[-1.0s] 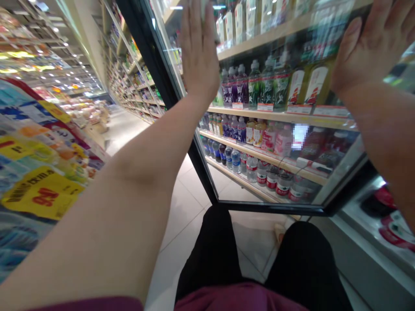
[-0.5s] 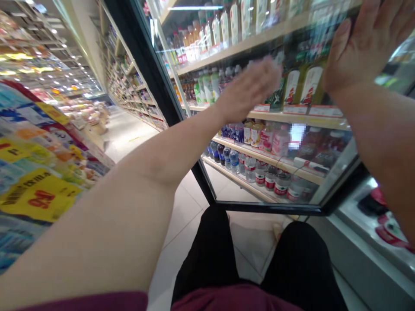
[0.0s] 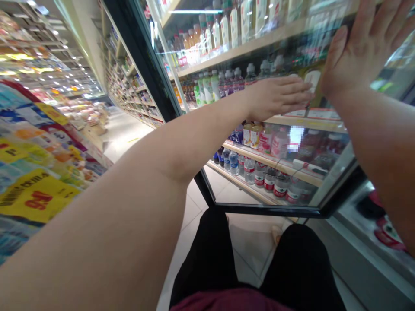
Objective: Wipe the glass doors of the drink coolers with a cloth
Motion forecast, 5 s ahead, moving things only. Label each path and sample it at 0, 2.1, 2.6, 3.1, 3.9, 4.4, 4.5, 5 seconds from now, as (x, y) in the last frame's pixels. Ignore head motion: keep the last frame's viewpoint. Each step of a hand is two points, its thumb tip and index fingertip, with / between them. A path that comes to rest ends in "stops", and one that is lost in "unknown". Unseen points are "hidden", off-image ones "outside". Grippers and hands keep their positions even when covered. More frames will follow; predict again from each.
small white cloth: (305, 89) (229, 75) (240, 58) (263, 43) (283, 37) (262, 49) (261, 54) (296, 24)
left hand: (288, 92)/(310, 85) (226, 103)/(237, 77) (237, 72)/(243, 39) (259, 51)/(269, 20) (265, 57)/(292, 18) (236, 84)/(241, 40) (220, 84)/(211, 38) (217, 107)/(208, 47)

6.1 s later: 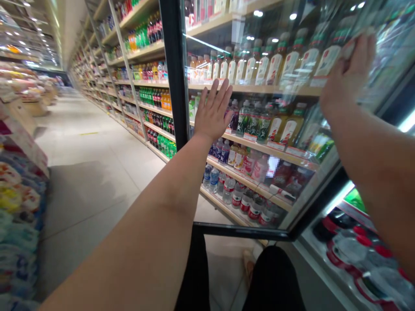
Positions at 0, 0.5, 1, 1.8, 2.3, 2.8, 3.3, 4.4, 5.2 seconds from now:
small white cloth: (355, 45) (313, 58) (282, 90) (265, 72) (247, 75) (251, 88) (263, 92) (313, 87) (332, 92)
right hand: (335, 72)/(357, 41) (306, 79)/(315, 49) (277, 104)/(274, 82) (262, 97)/(254, 76) (247, 90)/(236, 71) (250, 98)/(238, 84) (263, 104)/(254, 92) (308, 102)/(311, 80) (320, 110)/(326, 87)

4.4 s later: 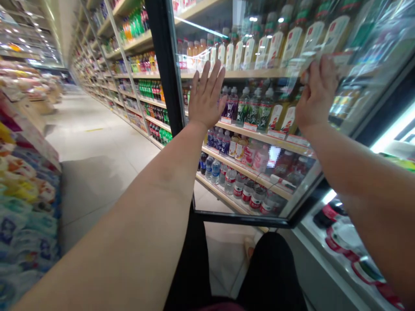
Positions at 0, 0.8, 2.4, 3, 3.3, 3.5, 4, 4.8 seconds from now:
small white cloth: (314, 67) (335, 72) (361, 10) (289, 60) (279, 42) (264, 54) (251, 53) (246, 59)
right hand: (307, 85)/(311, 59) (321, 93)/(329, 66) (349, 34)/(349, 1) (287, 73)/(283, 43) (273, 70)/(268, 44) (261, 76)/(252, 51) (250, 80)/(240, 55) (247, 79)/(234, 60)

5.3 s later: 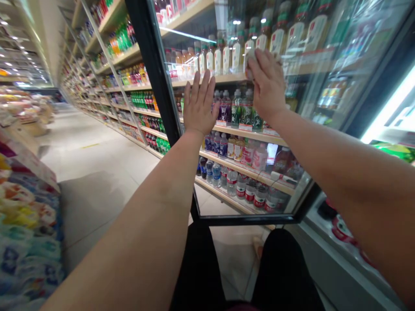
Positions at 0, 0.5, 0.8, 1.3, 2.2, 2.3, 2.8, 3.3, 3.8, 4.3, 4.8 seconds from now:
small white cloth: (254, 62) (271, 76) (275, 66) (264, 81) (253, 102) (243, 115) (249, 106) (253, 94) (243, 100) (221, 144) (232, 151)
left hand: (220, 103)/(215, 77) (218, 104)/(214, 78) (216, 104)/(214, 78) (214, 104)/(212, 81) (215, 104)/(214, 78) (215, 104)/(214, 78) (216, 105)/(214, 79) (216, 105)/(213, 78) (219, 104)/(213, 78) (222, 102)/(207, 82) (215, 106)/(211, 80)
right hand: (253, 86)/(244, 66) (268, 89)/(261, 71) (270, 89)/(263, 66) (262, 98)/(252, 79) (253, 113)/(240, 99) (249, 124)/(234, 114) (254, 117)/(240, 106) (253, 114)/(240, 100) (245, 117)/(232, 104) (227, 152)/(213, 151) (240, 160)/(225, 157)

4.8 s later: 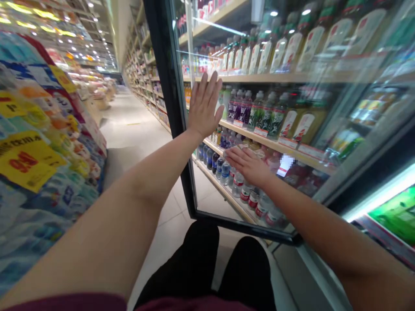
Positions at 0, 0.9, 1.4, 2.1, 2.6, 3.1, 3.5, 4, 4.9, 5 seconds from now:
small white cloth: (232, 154) (269, 102) (254, 120) (273, 89) (238, 122) (249, 114) (250, 128) (254, 112) (226, 113) (231, 103)
left hand: (221, 107)/(221, 81) (222, 115)/(219, 89) (222, 116)/(219, 90) (222, 114)/(219, 90) (223, 114)/(219, 89) (222, 114)/(219, 89) (223, 114)/(219, 89) (224, 113)/(218, 88) (232, 124)/(238, 107) (231, 121)/(238, 102)
right hand: (238, 165)/(223, 158) (257, 127)/(249, 106) (249, 139)/(238, 119) (256, 115)/(250, 92) (244, 131)/(234, 117) (255, 126)/(241, 111) (259, 136)/(241, 126) (255, 129)/(245, 111) (279, 118)/(290, 96) (279, 118)/(290, 96)

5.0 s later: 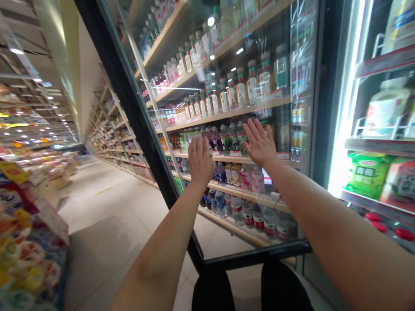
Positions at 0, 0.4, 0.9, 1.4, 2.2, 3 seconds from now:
small white cloth: (204, 143) (208, 140) (189, 139) (193, 154) (216, 142) (208, 139)
left hand: (208, 155)/(208, 140) (211, 151)/(208, 135) (193, 152)/(196, 136) (198, 163)/(200, 149) (217, 156)/(224, 142) (208, 154)/(215, 137)

